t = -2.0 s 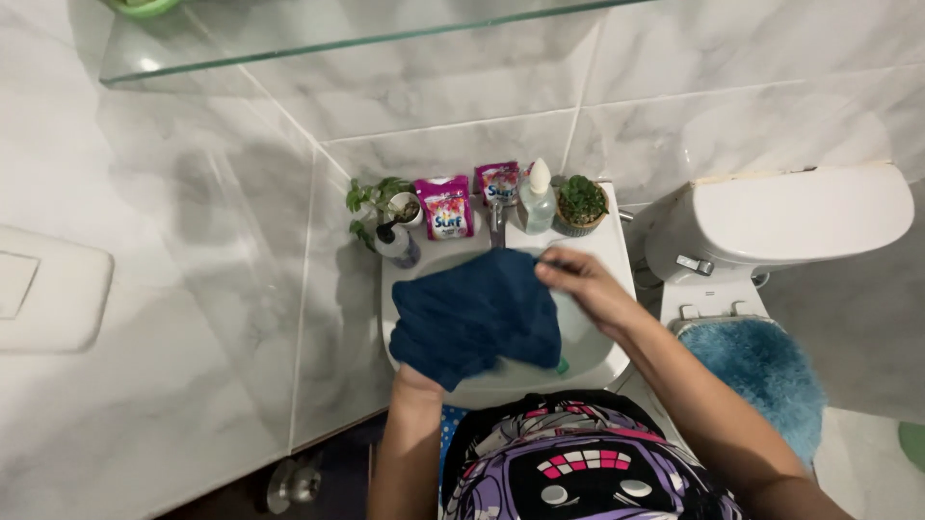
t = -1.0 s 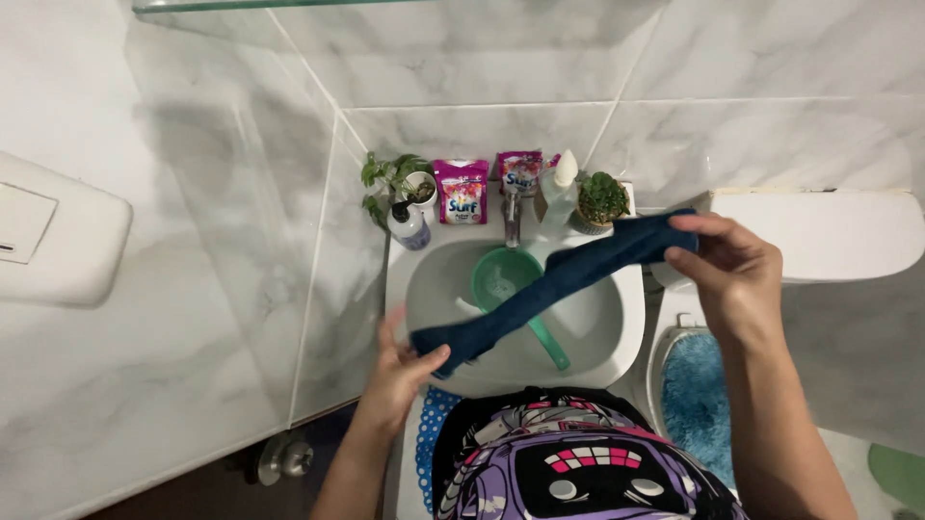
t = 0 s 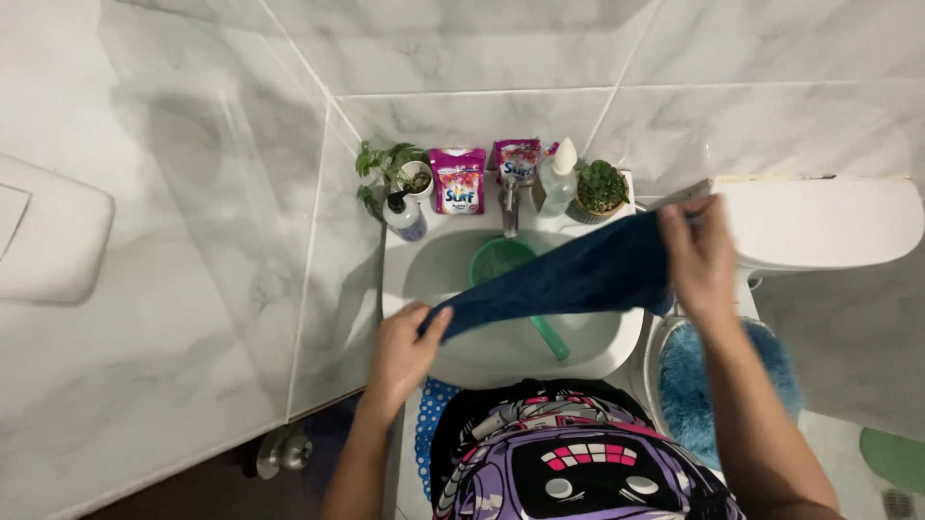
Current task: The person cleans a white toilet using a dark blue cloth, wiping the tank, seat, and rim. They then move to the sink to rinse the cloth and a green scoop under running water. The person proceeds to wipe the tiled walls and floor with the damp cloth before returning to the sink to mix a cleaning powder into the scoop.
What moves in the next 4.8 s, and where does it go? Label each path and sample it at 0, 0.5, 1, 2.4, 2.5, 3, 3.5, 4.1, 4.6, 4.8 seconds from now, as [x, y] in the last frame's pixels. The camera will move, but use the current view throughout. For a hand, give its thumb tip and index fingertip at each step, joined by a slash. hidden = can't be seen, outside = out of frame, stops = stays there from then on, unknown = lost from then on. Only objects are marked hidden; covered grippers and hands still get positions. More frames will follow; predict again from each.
dark blue cloth: [567, 279] [475, 306] [440, 376] [270, 286] [301, 302] [165, 202] [251, 317] outside outside outside
left hand: [450, 314]/[439, 326] [497, 343]/[488, 335] [444, 400]/[420, 379] [297, 317]/[269, 296] [322, 318]/[307, 293] [157, 276]/[96, 254] [329, 390]/[271, 391] outside outside outside
right hand: [659, 212]/[669, 213] [493, 335]/[479, 293] [462, 357]/[434, 359] [298, 265]/[265, 269] [314, 252]/[282, 253] [323, 215]/[301, 208] [255, 307]/[250, 293] outside outside outside

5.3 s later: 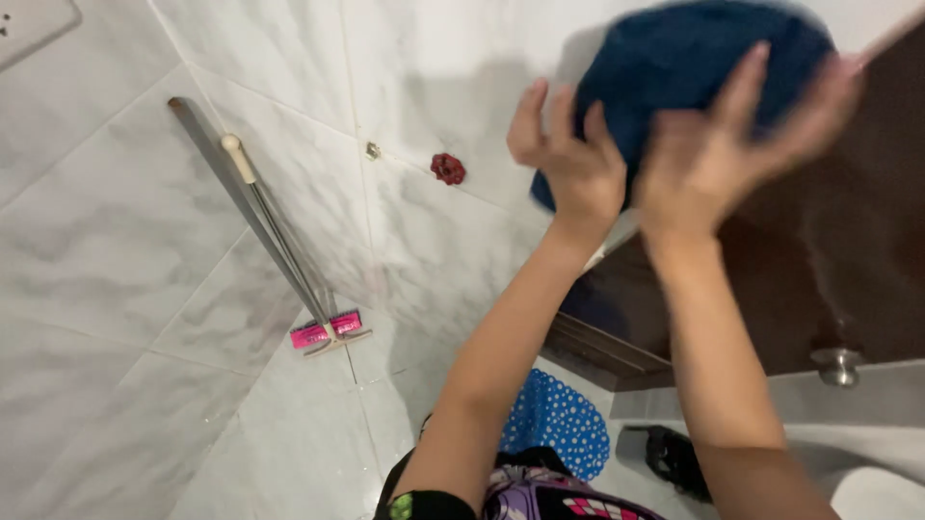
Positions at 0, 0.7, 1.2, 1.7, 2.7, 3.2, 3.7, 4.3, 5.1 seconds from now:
dark blue cloth: [679, 79] [554, 248] [511, 180] [591, 182] [395, 317] [343, 283] [428, 339] [211, 406] [264, 359]
left hand: [607, 115]/[576, 102] [558, 277]/[557, 255] [512, 209]/[512, 189] [590, 217]/[591, 191] [447, 313]/[415, 308] [392, 284]/[359, 275] [460, 359]/[431, 339] [181, 449]/[160, 452] [257, 387]/[211, 432]
right hand: [687, 105]/[717, 65] [571, 267]/[576, 258] [497, 211]/[517, 186] [591, 208]/[620, 200] [367, 309]/[366, 272] [374, 305]/[366, 290] [436, 365]/[419, 366] [241, 404]/[243, 409] [301, 338]/[286, 339]

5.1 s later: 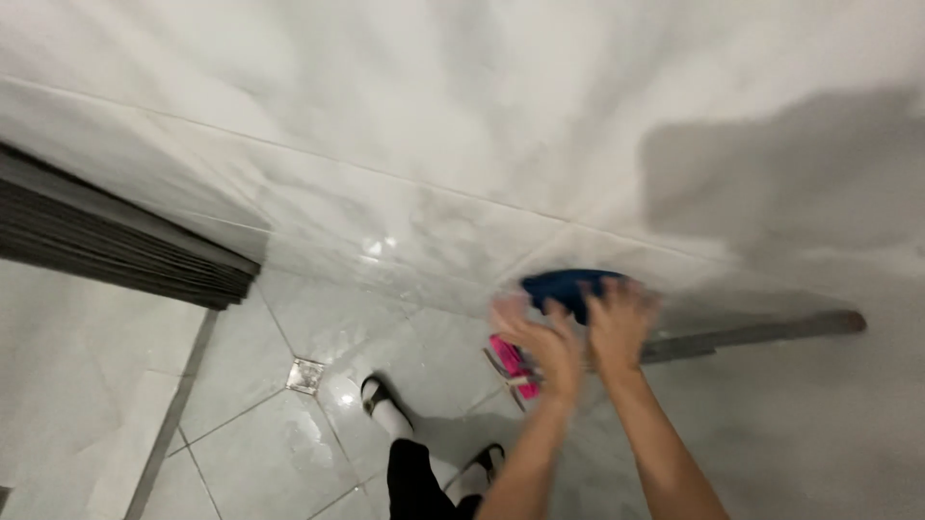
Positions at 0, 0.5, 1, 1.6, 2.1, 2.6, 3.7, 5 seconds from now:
dark blue cloth: [572, 289] [608, 226] [613, 323] [480, 130] [617, 219] [494, 187] outside outside
left hand: [557, 303]/[509, 299] [631, 336]/[586, 275] [626, 366]/[608, 325] [528, 160]/[490, 128] [629, 239]/[624, 233] [560, 189]/[552, 173] outside outside
right hand: [595, 301]/[586, 289] [655, 232]/[699, 224] [652, 341]/[648, 314] [502, 169]/[522, 109] [616, 238]/[664, 206] [472, 178]/[467, 158] outside outside

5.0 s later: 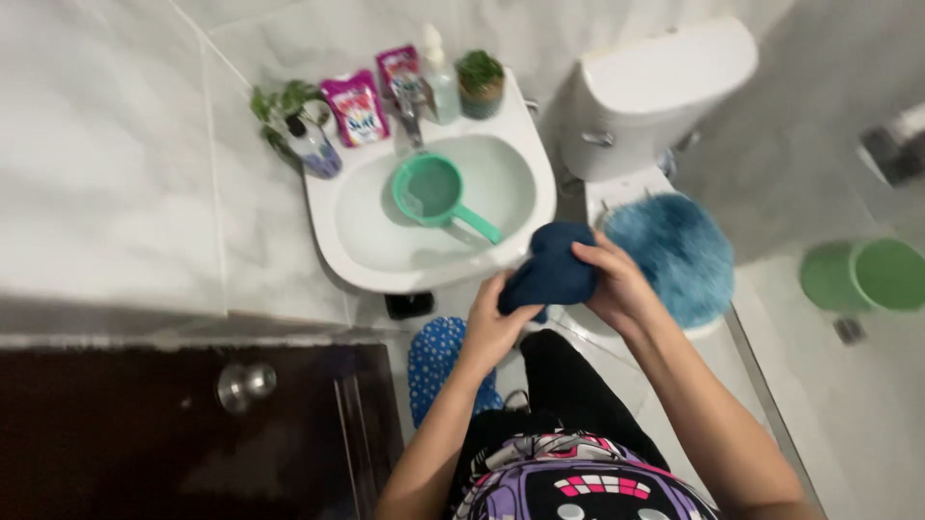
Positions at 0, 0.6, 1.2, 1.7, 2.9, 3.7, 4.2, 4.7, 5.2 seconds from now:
dark blue cloth: [554, 269] [394, 194] [376, 193] [368, 178] [375, 149] [380, 80] [380, 97] [375, 130] [377, 173]
green plastic scoop: [429, 189] [434, 186] [474, 162] [454, 202] [462, 214] stops
small pink Surf detergent sachet: [400, 71] [400, 71] [400, 71] [400, 71] [400, 71] [418, 33] [391, 16] [415, 124] [413, 181]
chrome faucet lever: [406, 104] [406, 104] [406, 104] [406, 104] [429, 119] [436, 128] stops
left hand: [543, 307]/[513, 271] [408, 205]/[389, 213] [388, 201]/[369, 203] [382, 191]/[357, 187] [386, 159]/[366, 159] [395, 96]/[376, 71] [390, 119]/[385, 95] [382, 155]/[375, 148] [382, 183]/[374, 177]
right hand: [572, 243]/[571, 226] [460, 217]/[471, 221] [504, 209]/[506, 199] [476, 225]/[487, 218] [441, 117]/[428, 97] [408, 49]/[408, 39] [400, 24]/[408, 15] [423, 119]/[429, 114] [409, 193]/[401, 167]

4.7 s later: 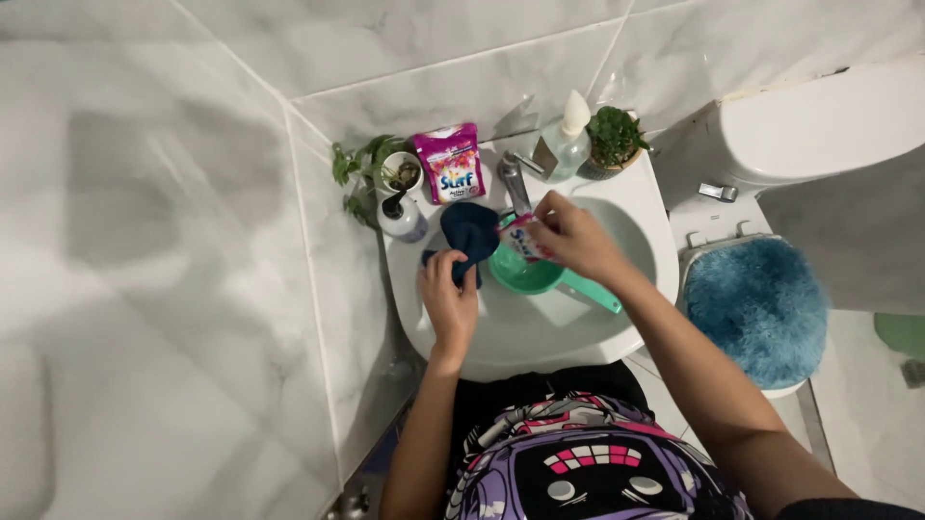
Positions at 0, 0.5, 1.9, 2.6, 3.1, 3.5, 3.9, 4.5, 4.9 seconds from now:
dark blue cloth: [467, 235] [476, 290] [419, 290] stops
small pink Surf detergent sachet: [523, 238] [511, 294] [539, 266] [530, 255] [529, 252] [524, 255] [524, 249] [510, 173] [505, 127]
left hand: [473, 263]/[467, 260] [477, 312]/[469, 309] [532, 296]/[509, 263] [526, 269]/[513, 253] [528, 268]/[517, 255] [533, 270]/[520, 252] [516, 263]/[507, 254] [513, 265]/[504, 260] [518, 262]/[516, 258]
right hand: [532, 231]/[539, 220] [504, 311]/[493, 271] [538, 274]/[535, 269] [563, 257]/[564, 249] [562, 257]/[561, 249] [559, 259]/[558, 251] [569, 255]/[568, 246] [552, 173]/[542, 173] [519, 119]/[514, 107]

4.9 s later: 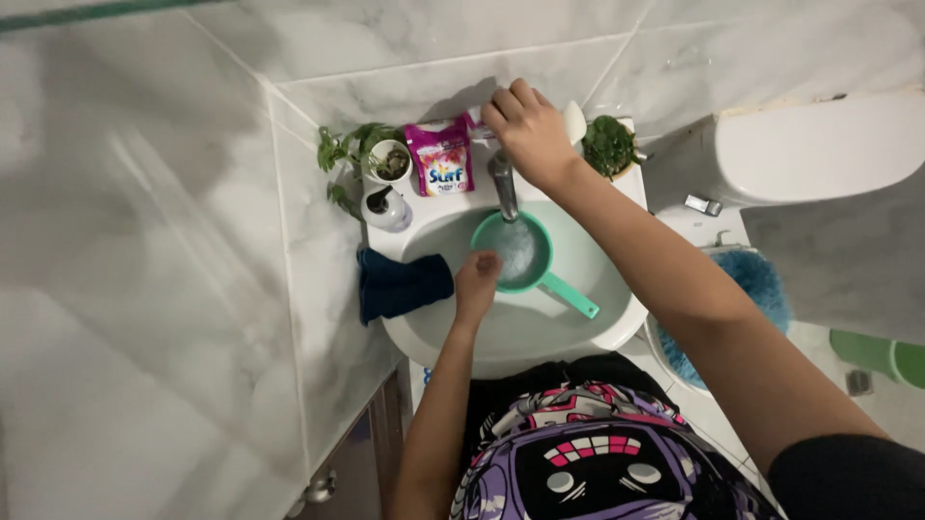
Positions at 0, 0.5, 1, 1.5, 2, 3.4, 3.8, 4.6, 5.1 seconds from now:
green plastic scoop: [513, 250] [513, 250] [513, 250] [513, 250] [513, 250] [530, 253] [626, 298] [751, 420] [750, 418]
small pink Surf detergent sachet: [488, 127] [519, 125] [519, 125] [519, 125] [519, 125] [519, 125] [519, 125] hidden hidden
chrome faucet lever: [500, 168] [500, 168] [500, 168] [506, 164] [521, 156] [521, 156] [521, 156] [521, 156] hidden
left hand: [498, 263]/[496, 258] [496, 258]/[488, 243] [499, 257]/[494, 247] [510, 235]/[510, 233] [509, 239]/[506, 223] [532, 271]/[547, 250] [628, 314]/[640, 281] [752, 467]/[711, 414] [756, 462]/[713, 412]
right hand: [497, 121]/[492, 108] [512, 261]/[515, 260] [501, 277]/[503, 269] [516, 196]/[506, 173] [511, 195]/[519, 190] [563, 274]/[573, 263] [674, 328]/[682, 302] [753, 431]/[749, 423] [734, 439]/[731, 425]

